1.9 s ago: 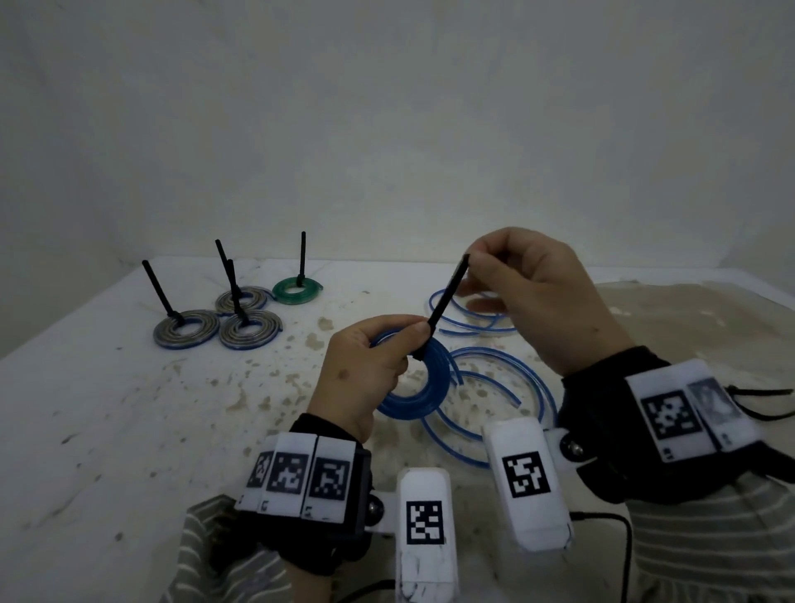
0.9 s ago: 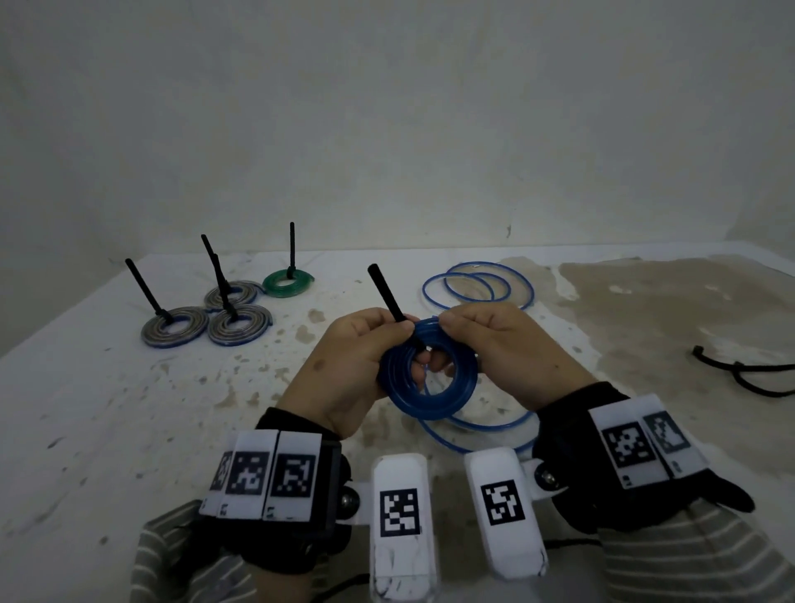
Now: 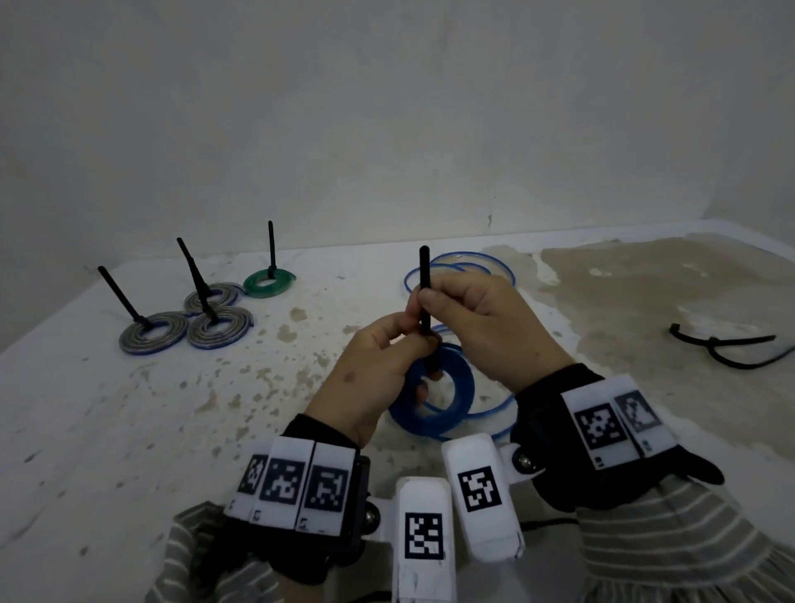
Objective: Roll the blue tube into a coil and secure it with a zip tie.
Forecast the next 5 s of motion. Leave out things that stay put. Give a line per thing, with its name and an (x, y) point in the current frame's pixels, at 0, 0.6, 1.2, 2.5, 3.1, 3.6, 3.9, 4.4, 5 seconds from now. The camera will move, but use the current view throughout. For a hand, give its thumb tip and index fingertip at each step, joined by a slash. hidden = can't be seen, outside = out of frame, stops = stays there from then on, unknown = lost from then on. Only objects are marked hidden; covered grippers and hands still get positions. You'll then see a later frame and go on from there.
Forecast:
blue tube coil: (434, 392) (426, 401) (423, 385) (230, 358) (131, 374) (139, 377) stops
black zip tie: (425, 290) (439, 293) (420, 304) (235, 296) (143, 323) (151, 320) stops
blue tube: (488, 410) (488, 410) (488, 410) (488, 410) (488, 410) (488, 410) (451, 371) (461, 379) (446, 364)
left hand: (431, 335)/(443, 329) (437, 340)/(441, 356) (411, 351)/(416, 331) (218, 360)/(213, 343) (132, 348)/(97, 351) (401, 351)/(398, 324) (427, 342)/(405, 363) (399, 327)/(412, 325) (402, 320)/(410, 299)
right hand: (420, 290)/(407, 314) (431, 285)/(425, 301) (418, 346)/(403, 357) (419, 349)/(424, 355) (420, 387)/(427, 396) (439, 407)/(423, 404) (434, 403)/(414, 407) (441, 333)/(448, 321) (481, 313)/(474, 309)

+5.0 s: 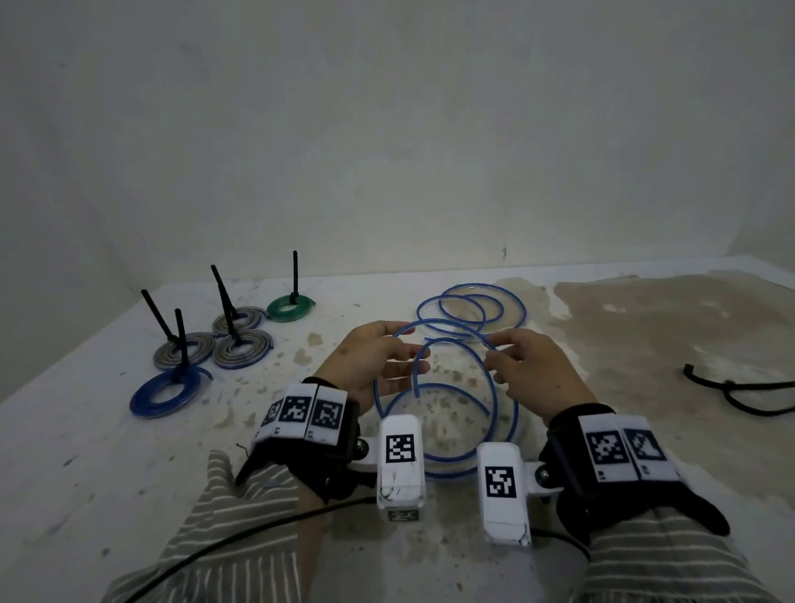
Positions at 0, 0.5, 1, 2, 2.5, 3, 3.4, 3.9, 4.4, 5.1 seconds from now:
blue tube: (447, 395) (455, 391) (436, 394) (436, 385) (454, 382) (444, 390) (437, 374) (431, 389) (439, 385) (438, 359)
left hand: (409, 350)/(417, 330) (409, 341)/(423, 328) (426, 348)/(435, 326) (427, 341)/(432, 339) (433, 356)/(453, 334) (421, 384)/(430, 374) (380, 331)/(391, 326) (414, 361)/(431, 356) (430, 360)/(435, 339) (433, 345)/(431, 337)
right hand: (485, 347)/(479, 342) (520, 314)/(512, 316) (436, 333)/(428, 304) (448, 320)/(448, 276) (453, 322)/(453, 315) (497, 300)/(490, 309) (501, 322)/(490, 320) (448, 336)/(441, 302) (485, 315)/(478, 311) (457, 327)/(451, 320)

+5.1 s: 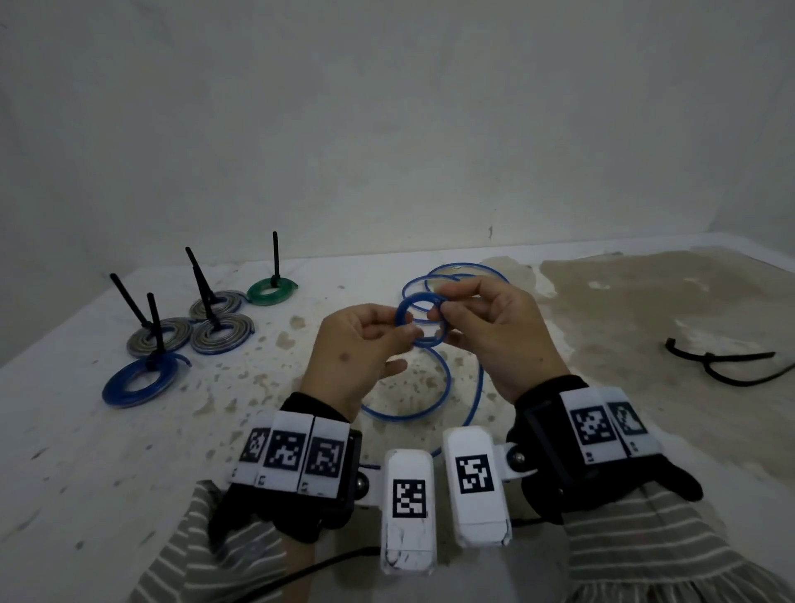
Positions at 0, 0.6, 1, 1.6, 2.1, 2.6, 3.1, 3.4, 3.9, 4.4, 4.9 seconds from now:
blue tube: (424, 338) (421, 337) (417, 322) (423, 341) (435, 349) (425, 384) (435, 346) (434, 364) (435, 344) (422, 323) (434, 342)
left hand: (417, 324)/(416, 316) (402, 316)/(406, 319) (402, 306)/(410, 313) (412, 336)/(414, 328) (441, 350)/(435, 328) (425, 372)/(432, 342) (436, 350)/(423, 297) (431, 354)/(421, 292) (423, 332)/(391, 280) (404, 305)/(365, 276) (426, 332)/(433, 322)
right hand: (442, 305)/(436, 297) (438, 294)/(421, 300) (441, 291)/(421, 308) (431, 296)/(419, 321) (440, 297)/(455, 342) (404, 327)/(428, 370) (438, 294)/(440, 335) (420, 313)/(428, 350) (442, 290)/(433, 330) (438, 287)/(409, 308) (438, 294)/(431, 328)

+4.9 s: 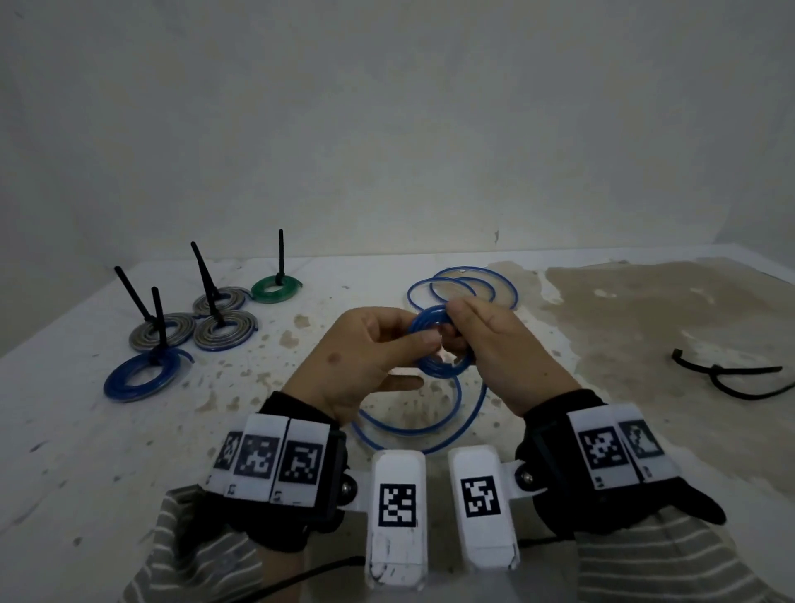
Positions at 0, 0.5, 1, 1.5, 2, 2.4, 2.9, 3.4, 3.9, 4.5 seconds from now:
blue tube: (442, 346) (448, 352) (451, 344) (433, 332) (449, 355) (449, 383) (435, 317) (440, 380) (434, 321) (441, 360)
left hand: (435, 335)/(443, 326) (433, 345)/(436, 342) (456, 364)/(460, 363) (417, 321)/(416, 329) (449, 346)/(450, 339) (445, 366)/(448, 316) (415, 305)/(388, 272) (443, 381)/(445, 339) (430, 325)/(426, 327) (430, 354)/(432, 350)
right hand: (447, 298)/(441, 331) (448, 297)/(437, 329) (461, 296)/(455, 329) (449, 294)/(432, 320) (452, 298)/(455, 340) (431, 320)/(445, 345) (462, 280)/(442, 318) (425, 325)/(435, 362) (457, 286)/(441, 327) (432, 309)/(434, 336)

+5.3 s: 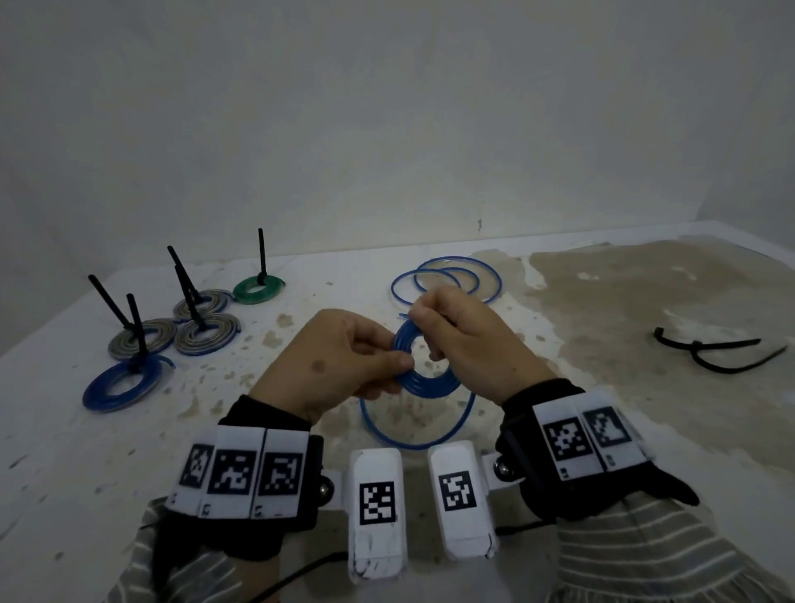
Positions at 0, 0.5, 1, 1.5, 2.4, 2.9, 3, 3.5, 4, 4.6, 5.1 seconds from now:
blue tube: (429, 359) (422, 312) (421, 359) (431, 358) (425, 350) (430, 350) (430, 364) (430, 312) (434, 363) (424, 346) (427, 367)
left hand: (414, 355)/(415, 352) (411, 329)/(408, 335) (413, 344)/(403, 306) (424, 349)/(414, 266) (416, 346)/(420, 328) (417, 340)/(420, 321) (416, 350)/(420, 338) (422, 321)/(419, 325) (421, 357)/(423, 353) (417, 338)/(414, 313) (416, 354)/(412, 290)
right hand: (413, 303)/(415, 324) (445, 274)/(423, 305) (404, 307)/(406, 341) (411, 297)/(412, 330) (421, 293)/(414, 299) (422, 295)/(420, 327) (410, 307)/(421, 332) (457, 267)/(432, 291) (414, 303)/(422, 310) (428, 287)/(418, 331) (403, 303)/(415, 328)

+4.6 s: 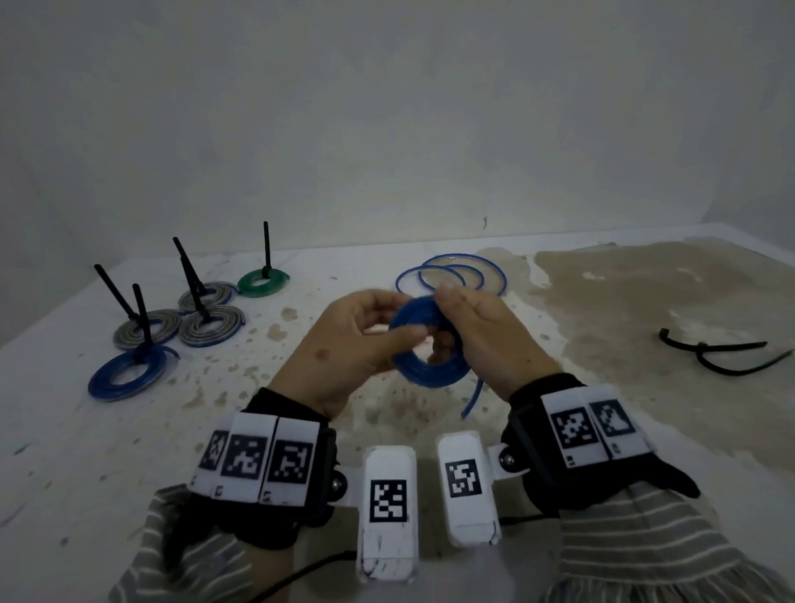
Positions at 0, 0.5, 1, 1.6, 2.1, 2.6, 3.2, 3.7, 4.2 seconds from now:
blue tube: (430, 342) (433, 363) (434, 349) (422, 350) (437, 366) (430, 360) (380, 348) (384, 346) (379, 355)
black zip tie: (733, 347) (733, 347) (733, 347) (733, 347) (690, 322) (658, 303) (395, 295) (358, 304) (354, 317)
left hand: (424, 334)/(420, 308) (422, 349)/(419, 285) (426, 358)/(427, 298) (399, 308)/(428, 314) (415, 314)/(439, 328) (407, 315)/(433, 323) (345, 308)/(372, 315) (351, 309)/(376, 316) (351, 312)/(361, 302)
right hand: (435, 283)/(424, 327) (410, 298)/(422, 323) (434, 289)/(434, 333) (422, 296)/(428, 336) (681, 330)/(698, 335) (657, 305)/(660, 309) (406, 298)/(418, 290) (376, 330)/(395, 324) (379, 333)/(388, 315)

